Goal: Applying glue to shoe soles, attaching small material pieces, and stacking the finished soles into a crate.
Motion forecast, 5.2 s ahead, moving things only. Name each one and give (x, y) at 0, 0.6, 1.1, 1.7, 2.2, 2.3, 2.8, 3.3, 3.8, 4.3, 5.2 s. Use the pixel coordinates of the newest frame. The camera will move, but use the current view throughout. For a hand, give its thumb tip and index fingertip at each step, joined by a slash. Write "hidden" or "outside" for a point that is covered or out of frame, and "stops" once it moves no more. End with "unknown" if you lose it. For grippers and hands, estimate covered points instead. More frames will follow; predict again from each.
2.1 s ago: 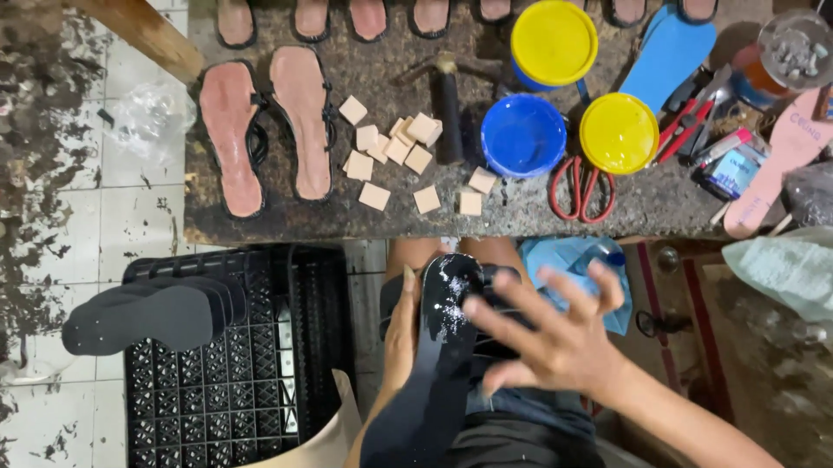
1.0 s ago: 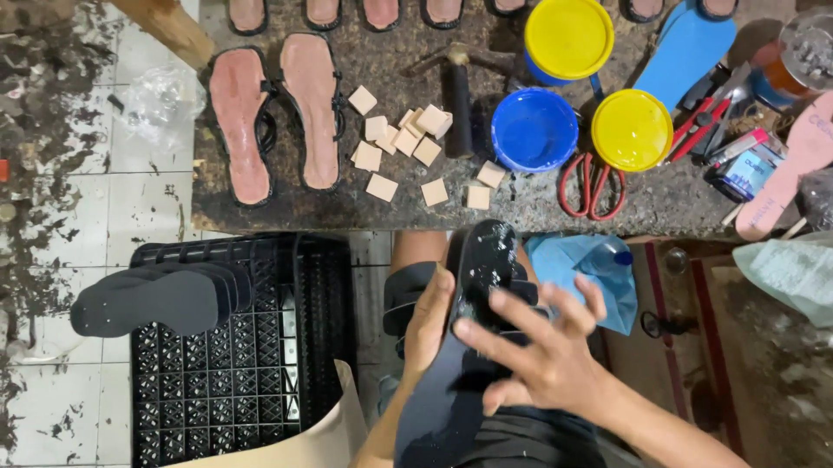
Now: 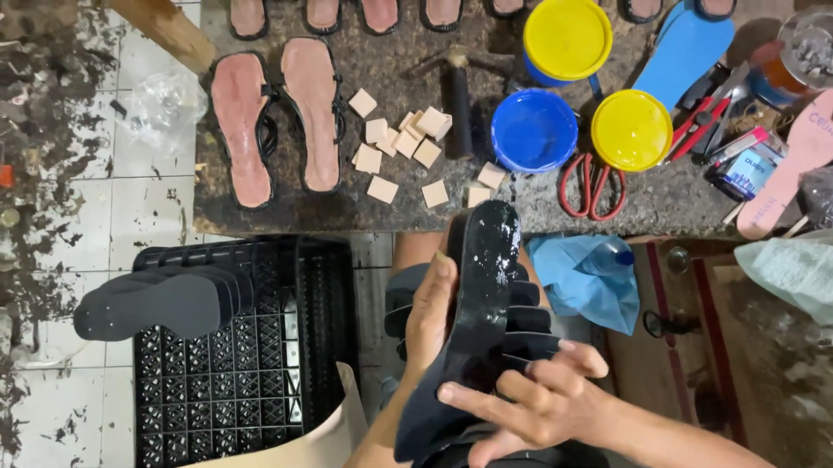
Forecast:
black heeled sandal: (469, 335) (467, 315) (445, 286) (471, 287) (482, 281) (482, 280) (467, 272) (462, 272) (461, 271) (452, 281) (391, 354)
left hand: (443, 265)/(466, 264) (430, 249)/(453, 247) (420, 257)/(457, 225) (445, 269)/(483, 228) (452, 271)/(483, 226) (454, 268)/(477, 218) (440, 245)/(470, 208) (435, 242)/(464, 204) (435, 236)/(492, 213) (429, 251)/(487, 228) (356, 297)/(379, 275)
right hand: (472, 464)/(454, 375) (461, 421)/(453, 349) (528, 167)/(543, 142) (474, 466)/(453, 336) (487, 453)/(463, 321) (485, 462)/(454, 347) outside/(447, 352) outside/(443, 373) (544, 457)/(486, 333) (460, 442)/(446, 332) (448, 205)/(428, 165)

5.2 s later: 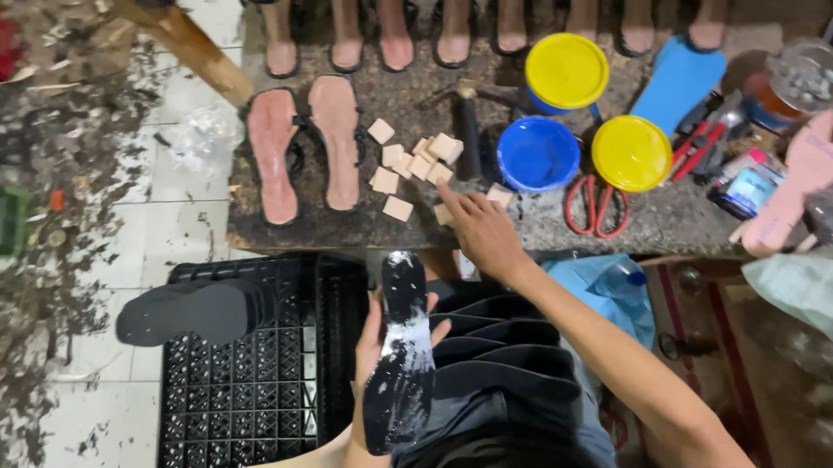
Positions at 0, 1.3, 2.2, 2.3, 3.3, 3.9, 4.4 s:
black heeled sandal: (404, 354) (466, 395) (452, 348) (448, 345) (454, 375) (454, 364) (462, 371)
small beige square piece: (444, 213) (501, 329) (467, 272) (464, 270) (484, 297) (487, 286) (545, 320)
left hand: (373, 300)/(394, 281) (448, 311)/(472, 291) (437, 286)/(454, 255) (433, 286)/(450, 254) (446, 304)/(467, 273) (442, 290)/(472, 264) (488, 298)/(513, 286)
right hand: (458, 221)/(440, 183) (502, 311)/(516, 259) (511, 186)/(532, 157) (520, 182)/(542, 143) (499, 363)/(482, 305) (511, 380)/(499, 300) (553, 347)/(567, 240)

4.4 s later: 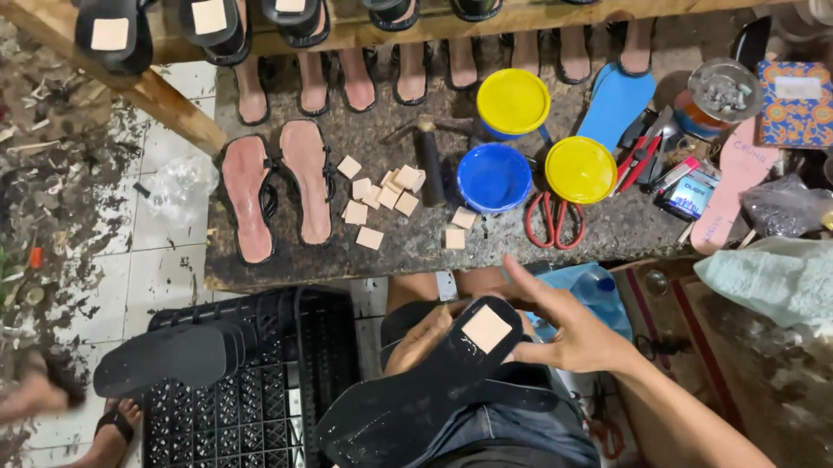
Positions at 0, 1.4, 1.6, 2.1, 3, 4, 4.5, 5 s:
flat black sole: (490, 366) (490, 366) (490, 366) (490, 366) (490, 366) (471, 352) (428, 310) (452, 312)

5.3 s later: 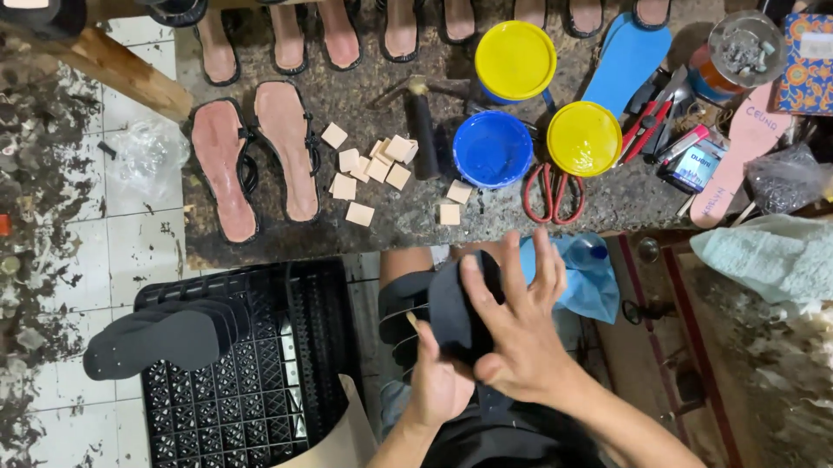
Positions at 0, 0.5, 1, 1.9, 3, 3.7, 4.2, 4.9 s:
flat black sole: (458, 316) (464, 325) (467, 329) (476, 339) (442, 314) (461, 333) (464, 332) (463, 312)
left hand: (421, 326)/(472, 292) (425, 346)/(475, 306) (432, 344)/(471, 303) (378, 310)/(512, 296) (410, 289)/(473, 300) (423, 368)/(459, 279) (424, 343)/(460, 271) (398, 353)/(459, 286)
right hand: (482, 374)/(466, 264) (485, 392)/(481, 267) (475, 386)/(468, 284) (498, 302)/(525, 215) (474, 187)/(488, 130) (476, 367)/(456, 282) (498, 380)/(442, 320) (473, 374)/(459, 270)

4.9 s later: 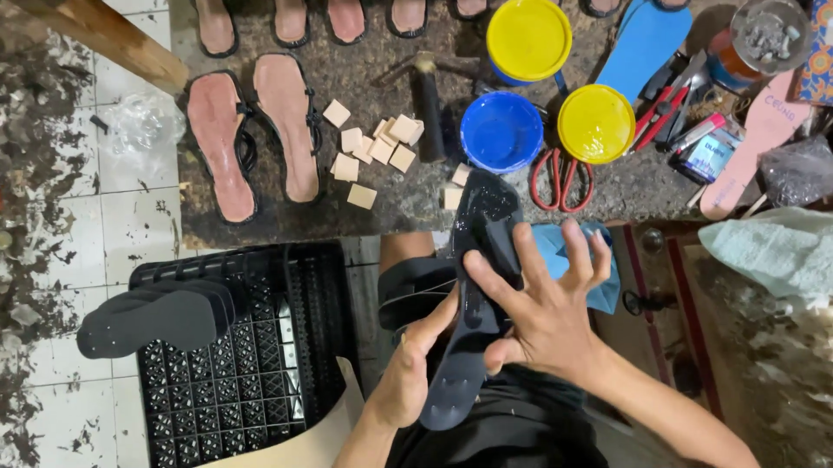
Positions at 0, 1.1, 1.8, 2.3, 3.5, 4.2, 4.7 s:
flat black sole: (474, 306) (472, 263) (457, 245) (422, 244) (473, 254) (467, 318) (451, 365)
left hand: (408, 348)/(469, 277) (383, 319)/(453, 271) (361, 292)/(436, 240) (352, 292)/(412, 246) (374, 271)/(439, 263) (425, 328)/(462, 267) (413, 290)/(442, 276)
right hand: (483, 370)/(471, 261) (472, 398)/(456, 311) (475, 431)/(440, 352) (497, 171)/(513, 138) (542, 395)/(465, 359) (484, 405)/(444, 316) (463, 369)/(428, 282)

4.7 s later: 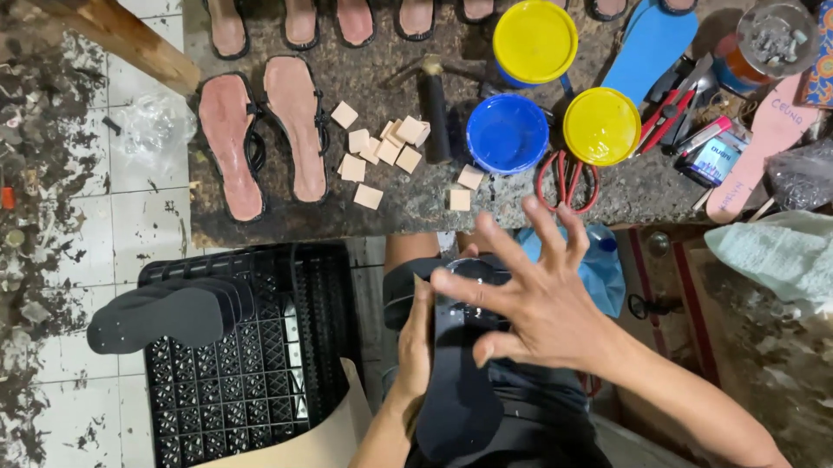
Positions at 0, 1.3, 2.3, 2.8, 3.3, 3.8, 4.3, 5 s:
flat black sole: (458, 364) (433, 341) (453, 345) (452, 346) (455, 341) (456, 332) (444, 335) (415, 336)
left hand: (421, 289)/(449, 276) (415, 255)/(446, 249) (432, 280)/(461, 264) (431, 280)/(461, 264) (426, 274)/(441, 262) (432, 267)/(425, 293) (438, 259)/(462, 235) (387, 247)/(406, 239)
right hand: (471, 365)/(438, 278) (480, 252)/(467, 196) (474, 380)/(452, 281) (480, 373)/(462, 289) (466, 384)/(447, 280) (457, 393)/(443, 296) (463, 330)/(459, 251) (448, 205)/(445, 167)

